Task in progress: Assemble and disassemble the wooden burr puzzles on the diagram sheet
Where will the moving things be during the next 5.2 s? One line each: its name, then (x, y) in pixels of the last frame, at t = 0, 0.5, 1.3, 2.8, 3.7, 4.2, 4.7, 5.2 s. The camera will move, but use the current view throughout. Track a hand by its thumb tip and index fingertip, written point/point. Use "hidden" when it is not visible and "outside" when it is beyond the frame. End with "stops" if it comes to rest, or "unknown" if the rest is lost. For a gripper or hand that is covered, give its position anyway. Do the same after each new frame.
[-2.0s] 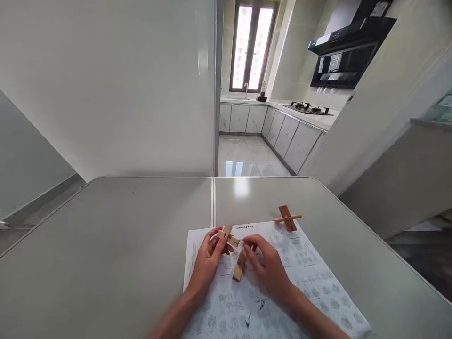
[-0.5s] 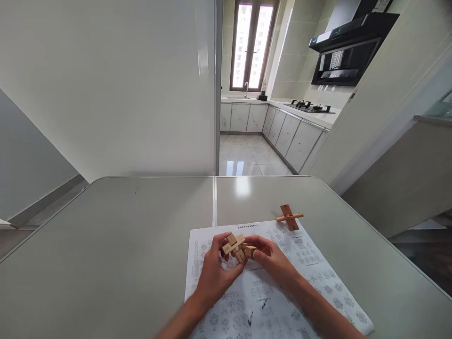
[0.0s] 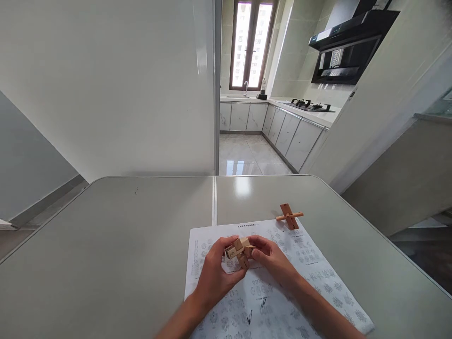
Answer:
light wooden block burr puzzle: (239, 250) (242, 253) (242, 255) (273, 219) stops
left hand: (243, 267)/(240, 240) (251, 270)/(247, 245) (250, 269)/(246, 241) (238, 253)/(235, 239) (238, 254)/(238, 243) (242, 256)/(244, 257) stops
right hand: (251, 251)/(243, 243) (249, 260)/(241, 252) (250, 244)/(252, 258) (274, 223)/(278, 229) (267, 229)/(265, 221) (262, 231)/(259, 230) (260, 233)/(260, 234) (259, 233)/(260, 235)

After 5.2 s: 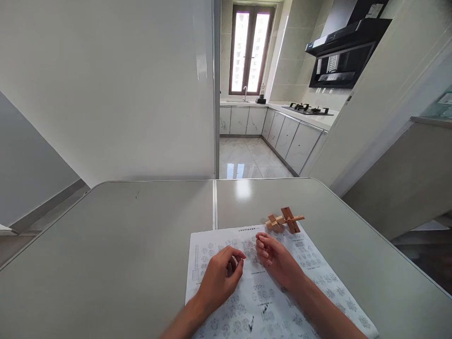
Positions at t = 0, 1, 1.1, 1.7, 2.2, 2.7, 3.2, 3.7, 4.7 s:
reddish-brown wooden slat cross puzzle: (290, 220) (290, 220) (290, 220) (290, 220) (275, 224) (255, 272) (246, 265) (244, 265) (239, 256)
left hand: (244, 261)/(246, 263) (243, 261)/(245, 263) (243, 261)/(246, 264) (242, 262)/(245, 265) (241, 257)/(243, 255) (257, 315)/(255, 252) (261, 300)/(246, 245) (257, 296)/(243, 246) (251, 275)/(235, 236)
right hand: (260, 237)/(261, 239) (274, 227)/(273, 240) (282, 224)/(282, 240) (290, 222)/(291, 227) (271, 233)/(271, 251) (266, 274)/(282, 289) (251, 256)/(259, 271) (250, 254)/(255, 271) (267, 238)/(272, 255)

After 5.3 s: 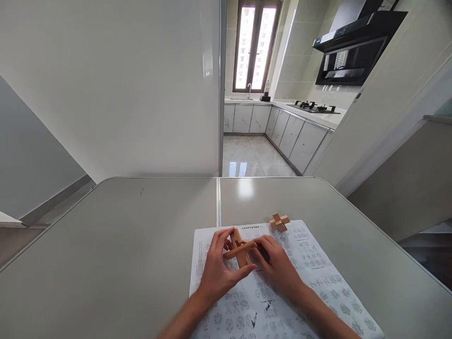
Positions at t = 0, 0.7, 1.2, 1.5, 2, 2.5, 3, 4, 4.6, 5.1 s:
reddish-brown wooden slat cross puzzle: (240, 250) (241, 252) (241, 254) (247, 259) (250, 260) (251, 258) (256, 257) (253, 252) (250, 253) (251, 259)
left hand: (253, 265)/(238, 230) (254, 263)/(243, 237) (249, 259)/(241, 238) (259, 281)/(251, 243) (242, 262)/(249, 258) (239, 263)/(249, 255) (249, 265)/(251, 257) (253, 275)/(252, 262) (244, 271)/(246, 263) (250, 275)/(255, 256)
right hand: (253, 247)/(250, 249) (255, 250)/(252, 257) (257, 254)/(255, 262) (259, 247)/(252, 255) (258, 251)/(252, 255) (260, 256)/(241, 246) (261, 252)/(252, 247) (258, 241)/(257, 245) (258, 241)/(252, 240) (255, 245)/(244, 241)

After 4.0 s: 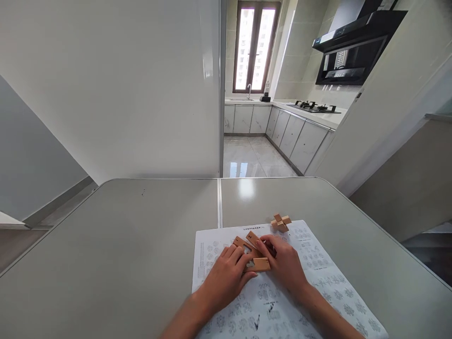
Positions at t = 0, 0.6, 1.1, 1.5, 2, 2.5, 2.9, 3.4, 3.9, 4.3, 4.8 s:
light wooden block burr puzzle: (280, 223) (280, 223) (280, 223) (280, 223) (280, 223) (280, 223) (280, 223) (280, 223) (280, 222) (270, 225) (246, 246)
reddish-brown wooden slat cross puzzle: (254, 252) (251, 254) (252, 260) (246, 249) (226, 236) (224, 237) (223, 238) (222, 237) (221, 236) (215, 237) (215, 237)
left hand: (255, 275)/(254, 263) (246, 272)/(248, 263) (252, 276)/(257, 257) (247, 266)/(250, 244) (233, 245)/(226, 233) (229, 246)/(228, 227) (229, 244)/(222, 227) (226, 245)/(224, 227) (227, 244)/(223, 227) (236, 250)/(238, 238) (246, 260)/(245, 236)
right hand: (259, 242)/(259, 246) (259, 242)/(254, 240) (257, 246)/(246, 242) (260, 241)/(255, 233) (259, 242)/(254, 235) (259, 242)/(254, 235) (259, 242)/(254, 236) (270, 232)/(271, 219) (274, 226)/(276, 218) (266, 232)/(266, 226) (255, 260)/(248, 261)

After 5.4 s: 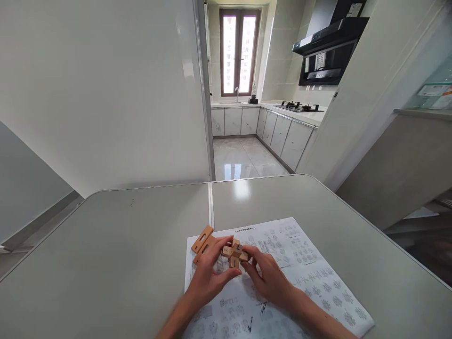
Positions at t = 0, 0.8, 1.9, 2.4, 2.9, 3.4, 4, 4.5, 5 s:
left hand: (241, 269)/(235, 237) (245, 269)/(232, 238) (251, 276)/(237, 245) (250, 275)/(235, 246) (249, 280)/(233, 244) (251, 279)/(236, 248) (227, 249)/(222, 235) (234, 255)/(230, 237) (239, 258)/(231, 238)
right hand: (244, 263)/(239, 254) (244, 257)/(238, 262) (241, 264)/(237, 256) (243, 261)/(240, 258) (254, 262)/(232, 251) (250, 258)/(238, 251) (242, 270)/(237, 248) (239, 270)/(236, 250) (244, 256)/(240, 256)

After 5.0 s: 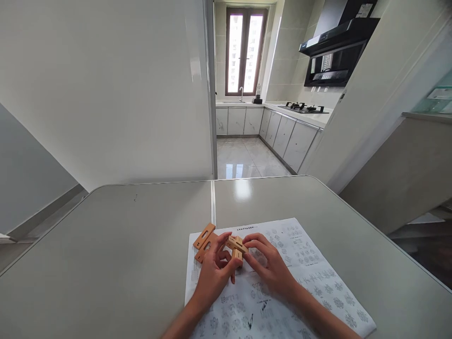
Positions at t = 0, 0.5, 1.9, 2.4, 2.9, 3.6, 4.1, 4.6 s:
light wooden block burr puzzle: (237, 248) (240, 250) (243, 259) (244, 260) (239, 261) (229, 252) stops
left hand: (241, 255)/(233, 235) (244, 260)/(231, 235) (231, 262)/(240, 242) (238, 277)/(243, 244) (245, 273)/(245, 244) (241, 272)/(250, 268) (244, 286)/(255, 284) (244, 285)/(255, 285)
right hand: (246, 253)/(241, 253) (252, 247)/(247, 252) (253, 241)/(254, 253) (250, 243)/(250, 255) (248, 249)/(242, 251) (245, 259)/(240, 261) (253, 276)/(238, 271) (252, 274)/(238, 270)

